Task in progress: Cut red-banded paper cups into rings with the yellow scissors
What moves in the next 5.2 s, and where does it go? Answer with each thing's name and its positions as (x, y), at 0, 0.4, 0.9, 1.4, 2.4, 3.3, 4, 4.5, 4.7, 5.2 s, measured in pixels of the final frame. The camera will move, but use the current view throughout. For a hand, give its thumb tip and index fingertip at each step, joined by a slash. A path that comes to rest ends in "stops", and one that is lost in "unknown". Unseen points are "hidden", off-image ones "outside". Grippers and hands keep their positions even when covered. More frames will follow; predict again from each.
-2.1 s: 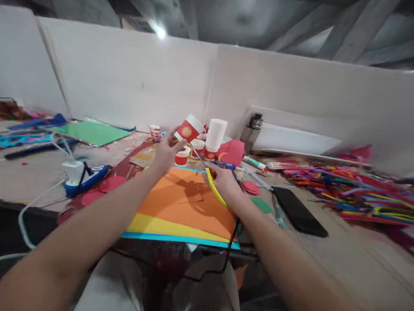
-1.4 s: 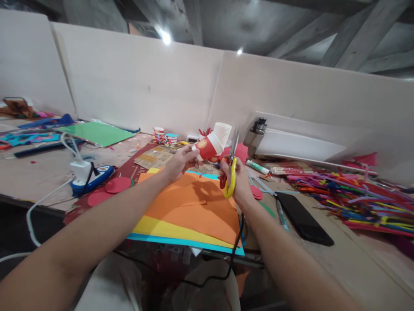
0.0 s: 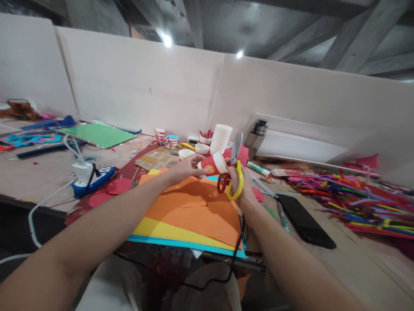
yellow-handled scissors: (235, 168) (236, 168) (236, 168) (236, 167) (237, 167) (237, 167) (237, 167) (230, 169) (221, 173) (215, 176)
red-banded paper cup: (213, 165) (213, 165) (212, 165) (213, 165) (214, 165) (215, 165) (216, 162) (201, 138) (195, 135) (196, 134)
left hand: (209, 171)/(206, 162) (210, 172)/(206, 162) (209, 172)/(206, 162) (210, 172)/(206, 162) (209, 171)/(208, 162) (208, 176)/(209, 161) (207, 171)/(206, 159) (193, 144)/(190, 147) (189, 141)/(185, 145) (191, 143)/(184, 144)
right hand: (224, 167)/(226, 166) (224, 167)/(224, 166) (224, 168)/(225, 166) (224, 167)/(225, 165) (225, 168)/(226, 163) (226, 167)/(227, 164) (227, 157)/(230, 165) (221, 162)/(223, 170) (211, 171)/(215, 174) (207, 177)/(205, 173)

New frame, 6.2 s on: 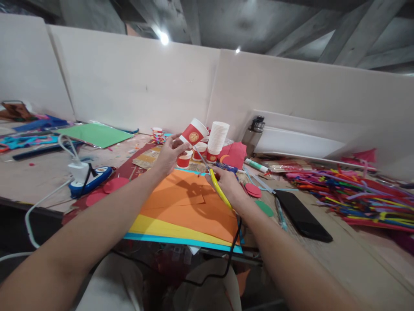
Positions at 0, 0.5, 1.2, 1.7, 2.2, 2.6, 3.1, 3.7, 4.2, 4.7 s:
yellow-handled scissors: (212, 175) (212, 174) (235, 164) (230, 165) (228, 167) stops
red-banded paper cup: (193, 133) (173, 122) (210, 158) (210, 176) (207, 178) stops
turquoise paper disc with red and blue strips: hidden hidden hidden hidden hidden hidden hidden (170, 126) (174, 117) (176, 130)
left hand: (190, 143)/(183, 135) (173, 132)/(164, 129) (205, 170)/(201, 155) (205, 193)/(211, 176) (188, 145)/(182, 151) (172, 129)/(168, 130) (175, 140)/(168, 133) (175, 129)/(167, 123) (168, 114)/(172, 118) (180, 138)/(169, 125)
right hand: (207, 176)/(203, 172) (209, 176)/(205, 169) (227, 153)/(227, 162) (220, 160)/(221, 162) stops

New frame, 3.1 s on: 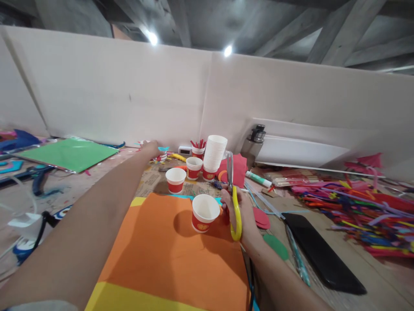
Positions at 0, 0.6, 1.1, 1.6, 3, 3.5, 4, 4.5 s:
turquoise paper disc with red and blue strips: hidden (159, 139) (161, 134) (164, 149) (162, 153) (163, 155) (161, 153) (160, 162)
left hand: (166, 154)/(158, 146) (165, 143)/(156, 135) (153, 131)/(159, 135) (170, 157)/(155, 143) (166, 162)/(156, 147) (167, 163)/(155, 148) (167, 161)/(156, 148) (166, 165)/(155, 156)

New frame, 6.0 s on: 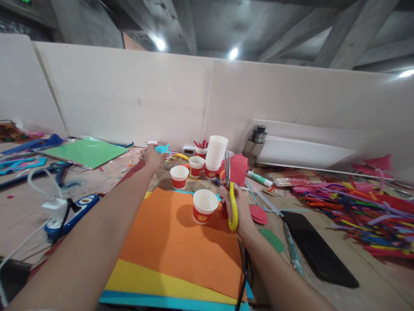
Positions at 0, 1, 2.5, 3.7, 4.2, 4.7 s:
yellow-handled scissors: (231, 191) (230, 191) (225, 188) (225, 192) (226, 191) (217, 194)
red-banded paper cup: (204, 206) (204, 206) (207, 193) (204, 193) (203, 188) (178, 165)
left hand: (166, 153)/(157, 146) (165, 140)/(164, 139) (213, 210)/(208, 182) (200, 184)/(202, 185) (194, 176)/(200, 175) (164, 159)/(177, 160)
right hand: (219, 186)/(219, 184) (217, 186)/(219, 183) (217, 195)/(216, 185) (210, 192)/(215, 188) (212, 194)/(216, 189) (205, 193)/(206, 189)

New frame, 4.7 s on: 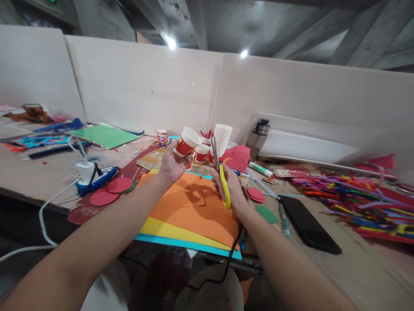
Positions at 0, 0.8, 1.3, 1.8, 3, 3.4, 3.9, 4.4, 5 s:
yellow-handled scissors: (221, 171) (208, 180) stops
left hand: (176, 136)/(187, 140) (178, 135)/(186, 144) (183, 139)/(185, 141) (185, 139)/(186, 136) (184, 140)/(186, 138) (184, 140)/(185, 142) (183, 139)/(185, 138) (188, 143)/(184, 136) (188, 143)/(184, 135)
right hand: (210, 169)/(210, 168) (200, 180)/(198, 170) (201, 179)/(200, 172) (202, 180)/(199, 169) (202, 180)/(201, 174) (203, 179)/(201, 173) (203, 179)/(200, 174) (203, 179)/(202, 177) (203, 179)/(202, 180)

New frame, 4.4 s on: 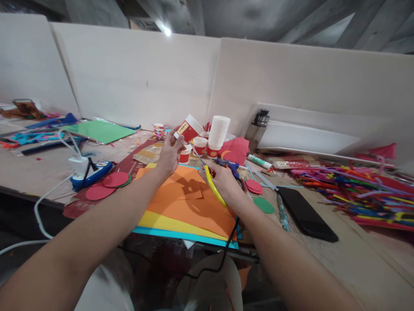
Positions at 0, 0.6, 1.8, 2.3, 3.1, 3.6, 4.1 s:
red-banded paper cup: (188, 130) (189, 130) (192, 135) (190, 134) (197, 136) (200, 138) (200, 140)
left hand: (184, 134)/(180, 127) (184, 135)/(180, 127) (177, 129)/(184, 140) (180, 130)/(181, 136) (189, 138)/(189, 136) (190, 136)/(191, 138) (188, 134)/(192, 142)

